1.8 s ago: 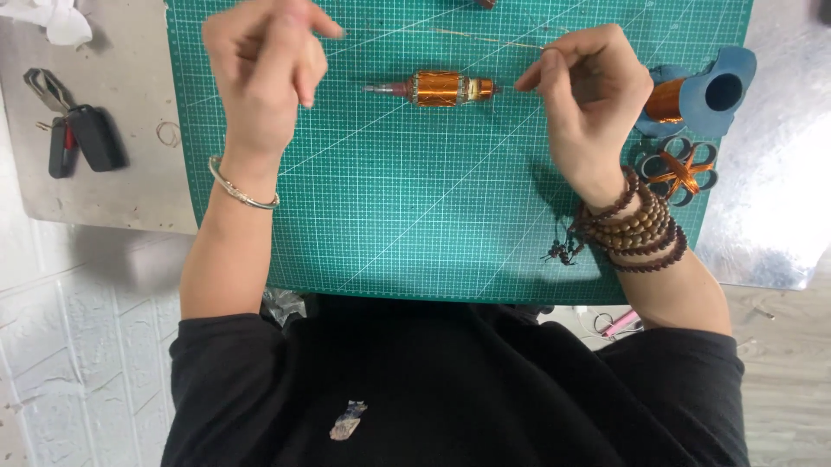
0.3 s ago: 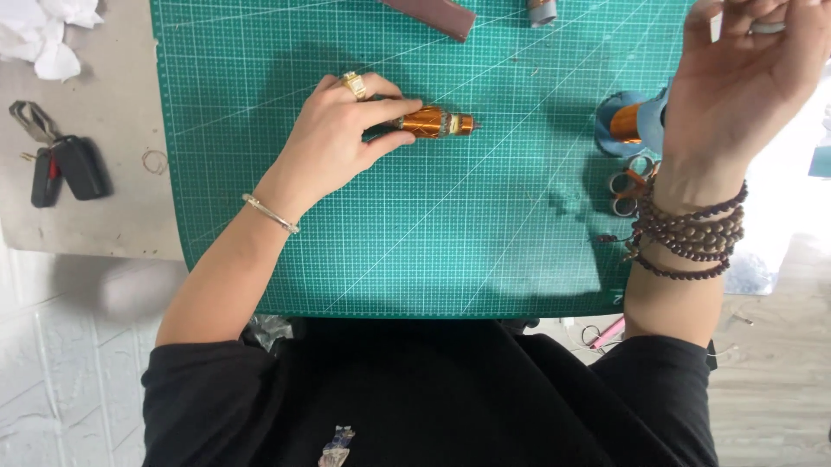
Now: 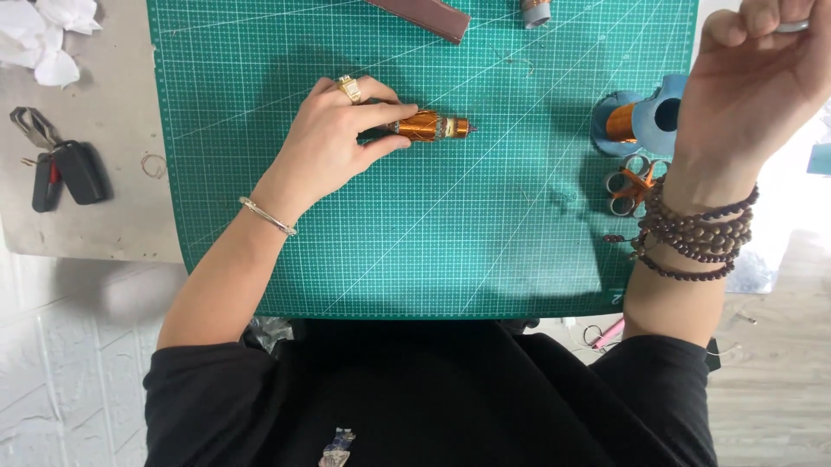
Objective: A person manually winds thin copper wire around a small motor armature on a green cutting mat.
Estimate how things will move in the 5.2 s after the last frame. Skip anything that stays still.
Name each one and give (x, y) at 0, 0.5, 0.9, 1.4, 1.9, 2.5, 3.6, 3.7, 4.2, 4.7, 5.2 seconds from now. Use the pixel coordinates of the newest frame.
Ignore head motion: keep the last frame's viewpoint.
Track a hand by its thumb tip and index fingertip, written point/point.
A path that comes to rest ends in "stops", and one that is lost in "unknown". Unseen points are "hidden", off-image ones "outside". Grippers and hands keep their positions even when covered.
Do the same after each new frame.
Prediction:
thin copper wire strand: hidden hidden hidden (469, 123) (453, 131) (441, 133) (451, 126) (450, 127) (447, 127) (440, 133) (455, 119)
left hand: (405, 141)/(413, 109) (406, 146)/(412, 115) (408, 149)/(412, 118) (413, 149)/(412, 119) (416, 139)/(415, 120) (425, 125)/(421, 132) (417, 129)/(420, 128) (417, 129)/(420, 127) (428, 130)/(428, 129) (415, 128)/(420, 139) (416, 125)/(419, 123)
right hand: (823, 11)/(789, 33) outside/(821, 38) (554, 77)/(551, 90) (470, 122)/(474, 127) (455, 128)/(458, 130) (441, 133)/(447, 139) (455, 127)/(460, 131) (456, 127)/(460, 131) (448, 127)/(451, 135) (440, 136)/(444, 139) (456, 119)/(458, 123)

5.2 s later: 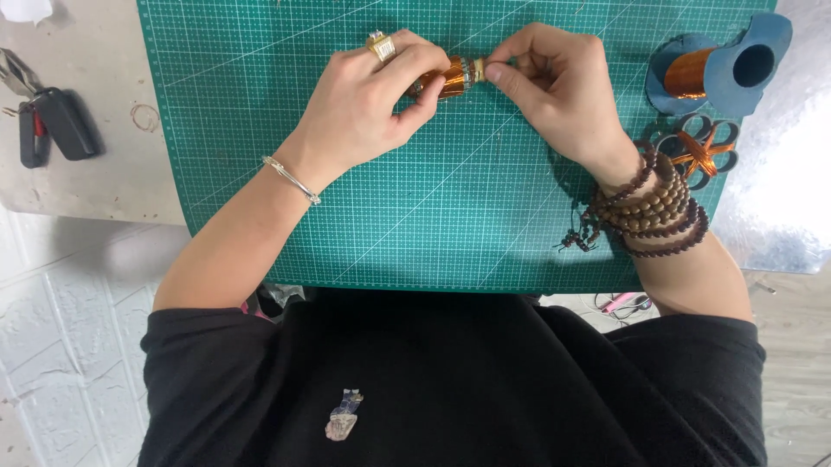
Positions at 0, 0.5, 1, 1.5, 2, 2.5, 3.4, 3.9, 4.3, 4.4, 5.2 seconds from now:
thin copper wire strand: (486, 66) (479, 71) (486, 74) (490, 74) (491, 75) (479, 86) (484, 98) (487, 105) (486, 102) (489, 102) (473, 102)
left hand: (439, 72)/(443, 70) (436, 77)/(441, 66) (440, 85)/(442, 72) stops
right hand: (487, 66)/(489, 71) (481, 72)/(483, 72) (491, 71)/(492, 69) (494, 70)/(498, 66) (498, 74)/(499, 74) (486, 76)/(487, 79) (478, 77)/(479, 83) (496, 71)/(504, 80) (495, 82)/(496, 83) (494, 82)/(497, 85) (481, 78)/(480, 87)

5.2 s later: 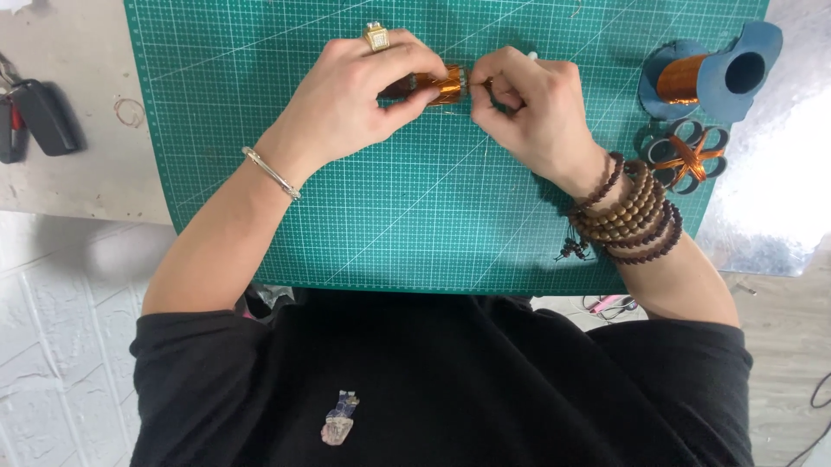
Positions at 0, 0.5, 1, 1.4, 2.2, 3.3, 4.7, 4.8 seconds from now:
copper-wound motor armature: (445, 86) (446, 83) (445, 82) (444, 83) (444, 85) (447, 88) (442, 67) (442, 67)
thin copper wire strand: (470, 104) (476, 88) (475, 88) (474, 88) hidden (527, 90) (544, 56) (562, 31)
left hand: (439, 89)/(442, 76) (440, 88)/(440, 75) (440, 88)/(439, 78) (440, 87)/(439, 78) (442, 86)/(441, 78) (441, 91)/(445, 75) (370, 29)/(372, 33) (348, 11)/(352, 21)
right hand: (479, 80)/(478, 88) (487, 77)/(486, 82) (483, 71)/(483, 81) (483, 75)/(482, 82) (479, 82)/(478, 88) (542, 63)/(537, 69) (566, 40)/(548, 59) (583, 23)/(563, 37)

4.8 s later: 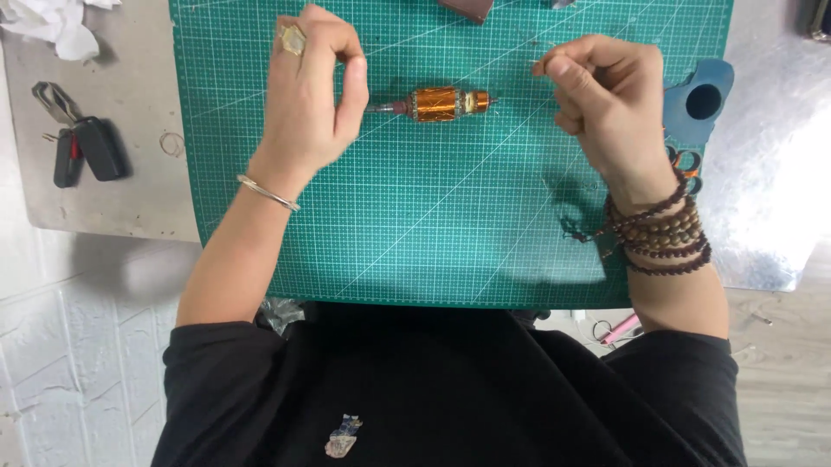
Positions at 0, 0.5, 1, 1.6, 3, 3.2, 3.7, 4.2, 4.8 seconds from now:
thin copper wire strand: (534, 69) (476, 117) (459, 126) (457, 114) (489, 96) (489, 94) hidden hidden hidden
left hand: (358, 56)/(361, 64) (454, 120)/(451, 109) (456, 122)/(444, 124) (452, 105)/(438, 116) (436, 128)/(435, 95) (435, 129)/(436, 93) (432, 132)/(434, 94) (432, 133)/(431, 102) (430, 135)/(435, 94)
right hand: (550, 62)/(535, 74) (495, 113)/(483, 121) (462, 135)/(466, 129) (455, 123)/(470, 82) (494, 94)/(493, 90) (494, 93)/(496, 91) (484, 101)/(484, 101) (480, 101)/(475, 103) (475, 108)/(473, 107)

